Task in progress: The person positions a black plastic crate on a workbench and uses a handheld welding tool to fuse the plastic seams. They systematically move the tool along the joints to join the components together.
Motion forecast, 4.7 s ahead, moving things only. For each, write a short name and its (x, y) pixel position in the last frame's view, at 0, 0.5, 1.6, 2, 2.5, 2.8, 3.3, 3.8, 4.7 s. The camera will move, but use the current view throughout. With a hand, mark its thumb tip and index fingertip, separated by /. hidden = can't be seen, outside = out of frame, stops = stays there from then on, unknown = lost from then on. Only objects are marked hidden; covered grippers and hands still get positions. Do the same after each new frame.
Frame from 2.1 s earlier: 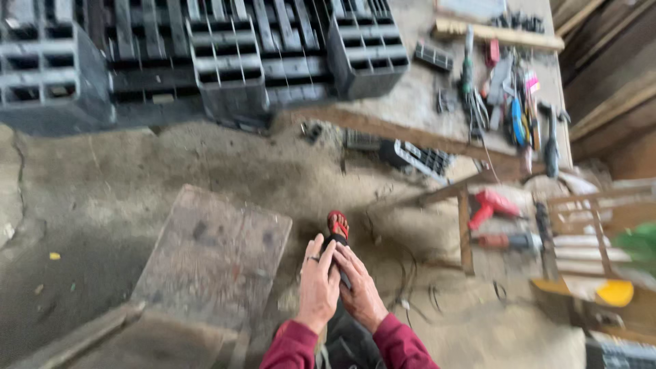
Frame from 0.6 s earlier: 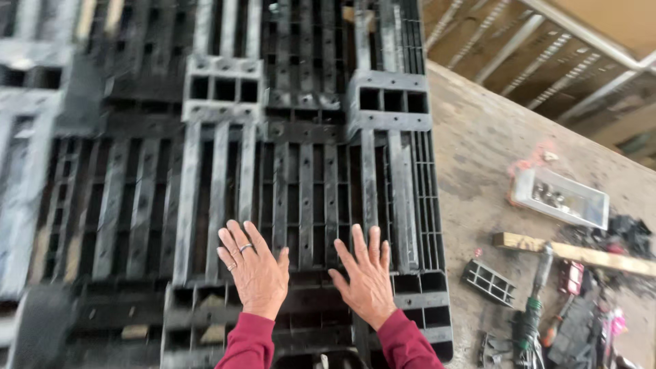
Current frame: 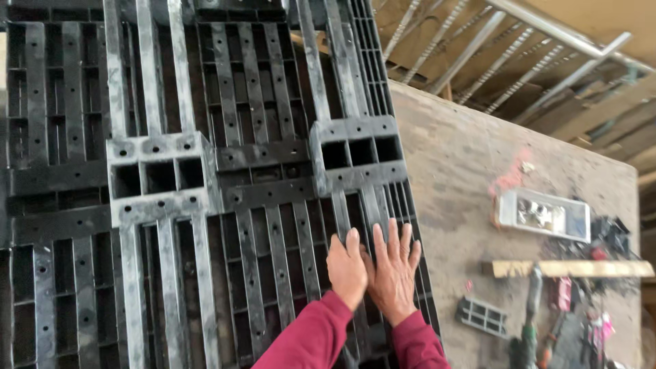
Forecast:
black plastic pallet: (179, 179) (211, 198) (224, 274) (224, 89) (224, 89) (224, 89) (245, 107) (244, 97) (244, 96)
left hand: (353, 235)/(353, 242) (362, 233)/(372, 243) (344, 239)/(357, 262) (349, 223)/(358, 239) (327, 195)/(320, 184) (227, 100)/(184, 73) (193, 109)/(181, 109) (187, 95)/(179, 97) (198, 110)/(191, 113)
right hand: (364, 256)/(379, 225) (384, 243)/(388, 217) (369, 243)/(372, 219) (398, 228)/(391, 214) (374, 193)/(369, 176) (294, 138)/(289, 123) (253, 33)/(256, 41) (254, 32)/(262, 39) (254, 31)/(258, 42)

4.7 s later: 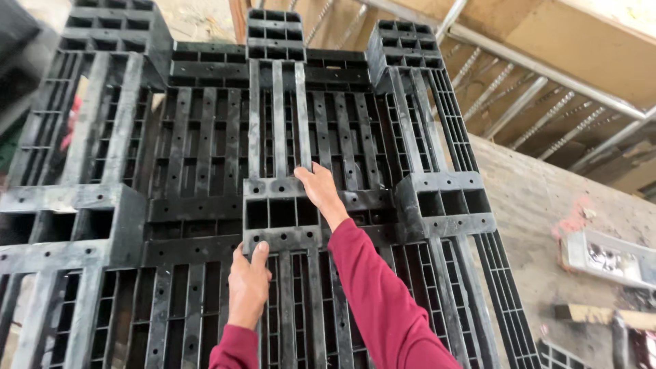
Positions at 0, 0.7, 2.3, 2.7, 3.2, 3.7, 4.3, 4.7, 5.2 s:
black plastic pallet: (280, 213) (287, 212) (363, 234) (391, 319) (379, 291) (368, 259) (370, 234) (346, 243) (342, 246)
left hand: (264, 245)/(252, 244) (267, 243)/(255, 243) outside/(255, 265) outside/(287, 343) outside/(293, 320) (350, 359)/(295, 305) (365, 351)/(353, 339) (366, 365)/(358, 347) (369, 360)/(358, 347)
right hand: (298, 170)/(298, 176) (309, 168)/(308, 176) outside unknown

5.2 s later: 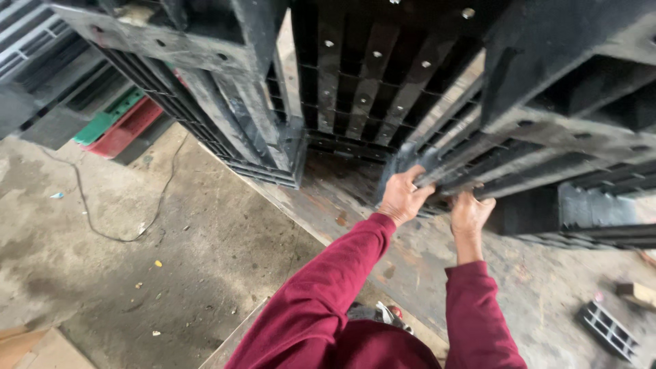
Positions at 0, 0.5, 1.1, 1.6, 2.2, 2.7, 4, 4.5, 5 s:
black plastic pallet: (430, 92) (414, 114) (615, 125) (651, 131) outside outside outside outside outside
green-handled soldering iron: outside outside outside outside outside outside (625, 347) outside outside
left hand: (434, 184)/(426, 176) (395, 181)/(389, 184) (515, 252)/(502, 243) outside outside (639, 189)/(638, 195) outside outside outside
right hand: (466, 179)/(461, 190) (422, 189)/(422, 187) (602, 290)/(596, 277) outside outside outside outside outside outside

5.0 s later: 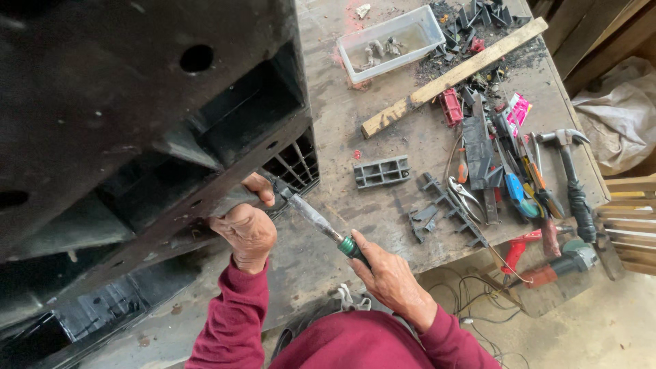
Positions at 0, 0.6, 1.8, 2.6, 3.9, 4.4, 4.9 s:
black plastic pallet: (133, 144) (145, 138) (135, 144) (117, 133) (140, 162) stops
left hand: (234, 199)/(260, 194) (231, 196)/(256, 194) (255, 208)/(270, 188) (258, 198)/(271, 191) (270, 218)/(258, 195) (255, 199)/(249, 197) (263, 202)/(261, 192)
right hand: (352, 265)/(354, 230) (348, 261)/(352, 227) (348, 272)/(352, 240) (344, 270)/(352, 245) (350, 256)/(356, 240) (344, 263)/(352, 248) (347, 272)/(352, 247)

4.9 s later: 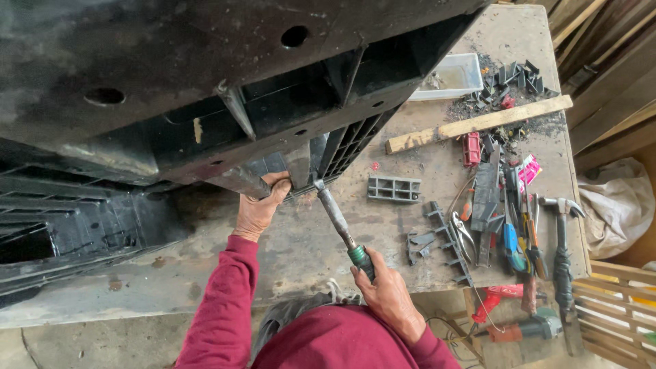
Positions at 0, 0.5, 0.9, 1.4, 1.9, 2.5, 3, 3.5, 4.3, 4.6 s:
black plastic pallet: (195, 113) (198, 119) (198, 119) (201, 123) (204, 126) (201, 135) (204, 134) (206, 127) stops
right hand: (354, 270)/(364, 248) (354, 268)/(365, 255) (351, 268)/(366, 259) (349, 267)/(365, 258) (346, 267)/(362, 260) (353, 279)/(363, 261) (351, 274)/(361, 262) (353, 273)/(370, 264) stops

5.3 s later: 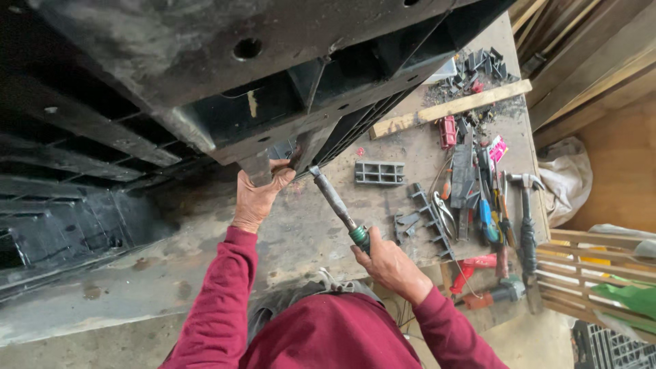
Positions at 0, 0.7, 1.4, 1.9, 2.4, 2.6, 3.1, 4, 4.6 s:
black plastic pallet: (195, 103) (199, 114) (207, 111) (208, 111) (206, 109) (203, 103) (202, 96) (190, 76) (189, 102)
green-handled soldering iron: (351, 224) (350, 231) (347, 230) (349, 227) (355, 225) (364, 228) (361, 216) (352, 200) (367, 182)
right hand: (356, 251)/(373, 240) (354, 256)/(361, 242) (349, 255)/(362, 247) (351, 251)/(366, 244) (362, 246)/(373, 238) (372, 259)/(378, 236) (381, 231)/(357, 227) (350, 254)/(360, 214) (379, 245)/(377, 219)

